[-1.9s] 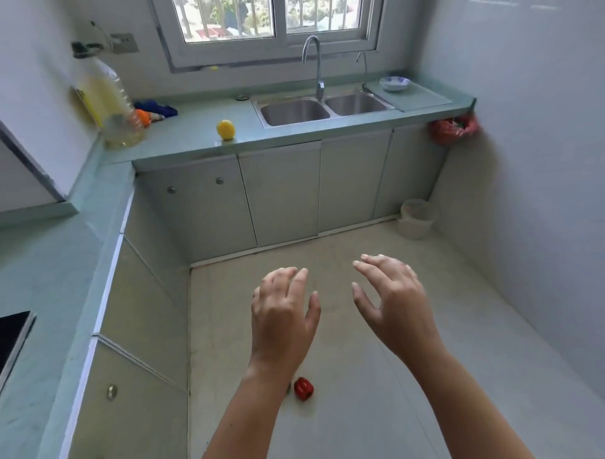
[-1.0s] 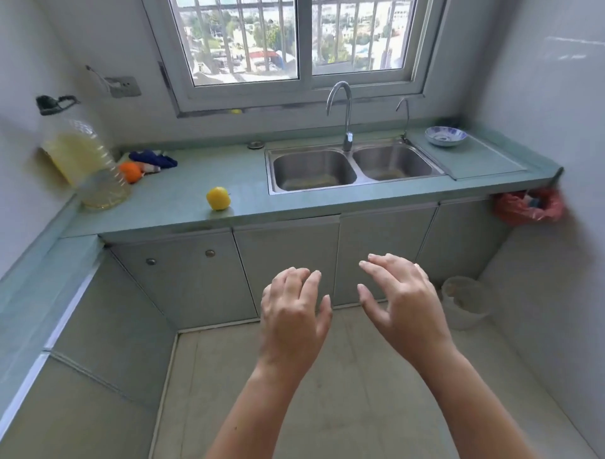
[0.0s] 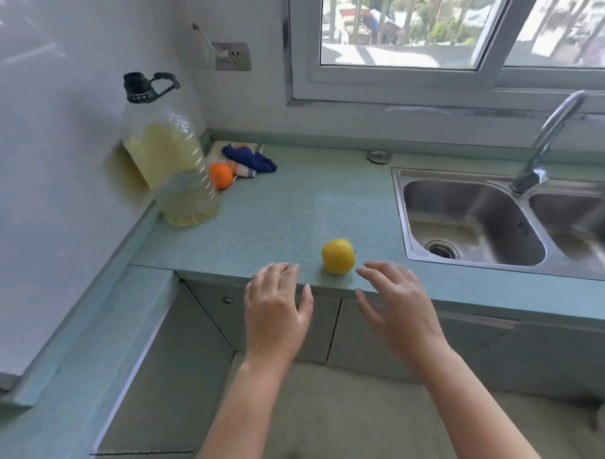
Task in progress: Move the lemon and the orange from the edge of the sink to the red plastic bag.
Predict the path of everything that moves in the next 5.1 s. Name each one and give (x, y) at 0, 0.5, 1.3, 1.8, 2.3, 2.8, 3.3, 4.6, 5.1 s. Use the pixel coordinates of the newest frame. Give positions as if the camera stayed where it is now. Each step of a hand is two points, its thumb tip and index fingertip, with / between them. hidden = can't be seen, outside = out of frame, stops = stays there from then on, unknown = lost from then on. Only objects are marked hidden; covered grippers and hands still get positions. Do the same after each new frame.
yellow lemon: (338, 256) (338, 256) (318, 211) (289, 169) (274, 158) (271, 162) (273, 160) (283, 174) (209, 241)
orange: (220, 176) (220, 176) (220, 176) (220, 176) (220, 176) (214, 171) (222, 170) (254, 183) (182, 281)
left hand: (304, 285)/(294, 270) (295, 250)/(288, 243) (284, 204)/(278, 205) (253, 176)/(247, 178) (242, 176)/(233, 165) (234, 184)/(225, 171) (237, 186)/(229, 171) (261, 181)/(240, 180) (192, 272)/(160, 278)
right hand: (360, 287)/(358, 273) (325, 275)/(328, 247) (307, 215)/(311, 198) (278, 173)/(285, 156) (264, 161)/(270, 147) (261, 165)/(267, 151) (263, 163)/(269, 149) (273, 183)/(273, 160) (202, 262)/(188, 228)

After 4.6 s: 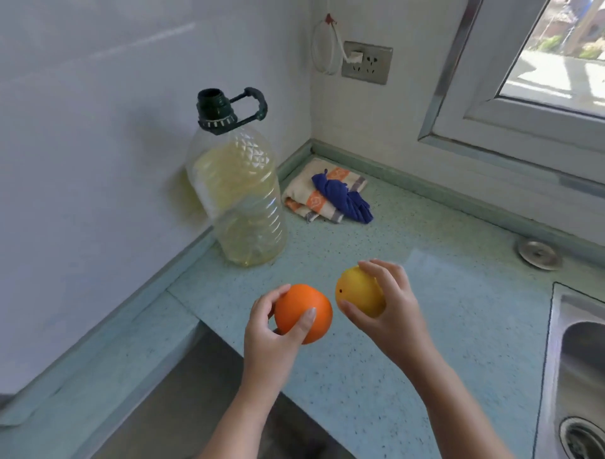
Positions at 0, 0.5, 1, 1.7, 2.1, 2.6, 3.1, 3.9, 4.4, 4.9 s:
yellow lemon: (361, 292) (185, 420) outside hidden hidden hidden hidden hidden hidden hidden
orange: (303, 313) outside outside hidden hidden hidden hidden hidden hidden hidden
left hand: (318, 306)/(292, 285) outside/(98, 456) outside unknown
right hand: (340, 302)/(355, 261) (168, 445)/(174, 372) outside unknown

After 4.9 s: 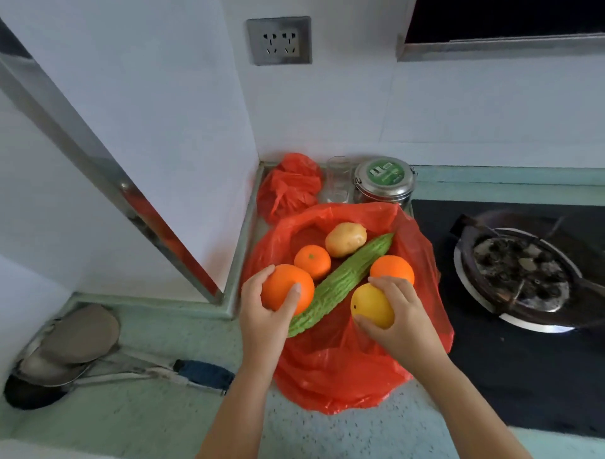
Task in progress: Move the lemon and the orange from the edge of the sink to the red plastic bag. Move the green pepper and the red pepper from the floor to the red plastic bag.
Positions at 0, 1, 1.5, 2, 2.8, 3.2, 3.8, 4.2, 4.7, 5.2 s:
orange: (287, 291) (314, 228) (318, 223) (317, 236) (317, 234) (314, 235) (314, 235) (314, 235) (314, 235) hidden
left hand: (299, 284)/(276, 262) (321, 220)/(308, 208) (326, 214)/(315, 202) (323, 228)/(314, 214) (331, 242)/(320, 225) (342, 269)/(337, 251) (404, 336)/(408, 315) outside unknown
right hand: (354, 315)/(367, 274) (340, 298)/(355, 267) (344, 297)/(361, 268) (345, 296)/(363, 268) (348, 299)/(369, 270) (359, 307)/(375, 280) (433, 359)/(451, 338) outside unknown

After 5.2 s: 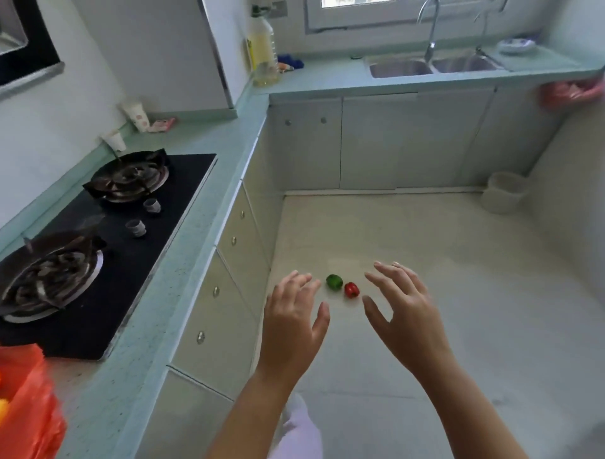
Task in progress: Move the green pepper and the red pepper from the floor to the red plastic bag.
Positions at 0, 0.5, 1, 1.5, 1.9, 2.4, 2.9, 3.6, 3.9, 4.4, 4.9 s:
left hand: (322, 299)/(316, 282) (366, 208)/(361, 202) (376, 170)/(372, 168) (377, 148)/(370, 150) (353, 187)/(348, 187) (337, 240)/(331, 240) (335, 256)/(331, 255) (339, 277)/(332, 272) (341, 281)/(332, 274) (343, 283)/(331, 275) (340, 283)/(327, 277)
right hand: (367, 296)/(368, 275) (403, 205)/(404, 197) (409, 164)/(410, 161) (406, 144)/(403, 141) (376, 185)/(374, 185) (354, 242)/(354, 239) (347, 260)/(346, 257) (351, 284)/(347, 277) stops

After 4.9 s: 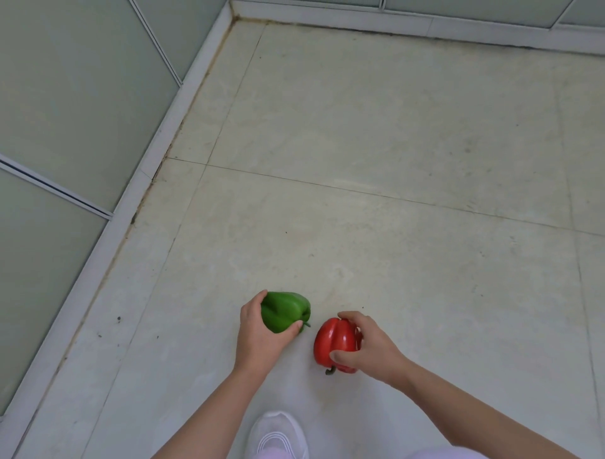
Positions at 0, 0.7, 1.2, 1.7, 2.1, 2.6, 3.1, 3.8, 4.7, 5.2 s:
green bell pepper: (285, 312) (284, 258) outside hidden hidden hidden hidden hidden hidden hidden
red bell pepper: (337, 344) (405, 250) outside hidden hidden hidden hidden hidden hidden hidden
left hand: (301, 321)/(267, 287) (295, 272)/(260, 224) (348, 84)/outside unknown
right hand: (330, 353)/(336, 313) (398, 256)/(420, 211) outside unknown

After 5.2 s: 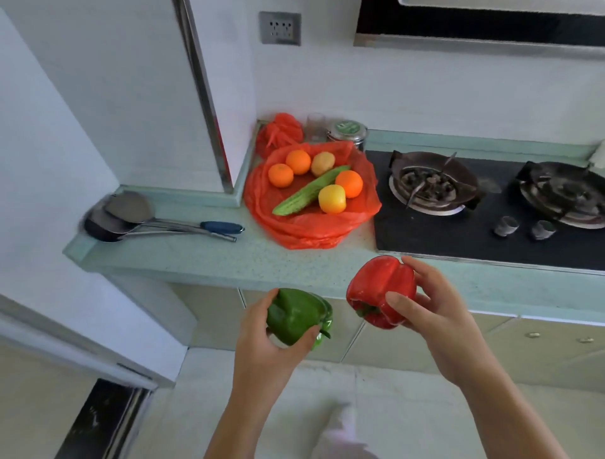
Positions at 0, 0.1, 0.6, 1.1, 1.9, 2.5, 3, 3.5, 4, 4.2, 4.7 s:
green bell pepper: (299, 318) (292, 306) (298, 193) (293, 187) (302, 162) stops
red bell pepper: (382, 292) (372, 279) (363, 187) (355, 176) (340, 167) (331, 163) (326, 168) (329, 171) (329, 176) stops
left hand: (322, 334)/(285, 292) (314, 320)/(280, 280) (314, 201)/(285, 174) (305, 192)/(280, 170) (312, 167)/(294, 149) (311, 176)/(294, 159) (297, 164)/(288, 153) (300, 166)/(291, 156) (303, 165)/(296, 158) (304, 167)/(299, 159) (311, 170)/(307, 164)
right hand: (390, 300)/(400, 258) (378, 285)/(387, 248) (362, 183)/(376, 166) (358, 171)/(365, 161) (335, 163)/(351, 151) (325, 162)/(341, 148) (320, 164)/(332, 150) (321, 165)/(331, 151) (324, 167)/(332, 153) (325, 170)/(331, 160) (328, 168)/(332, 163)

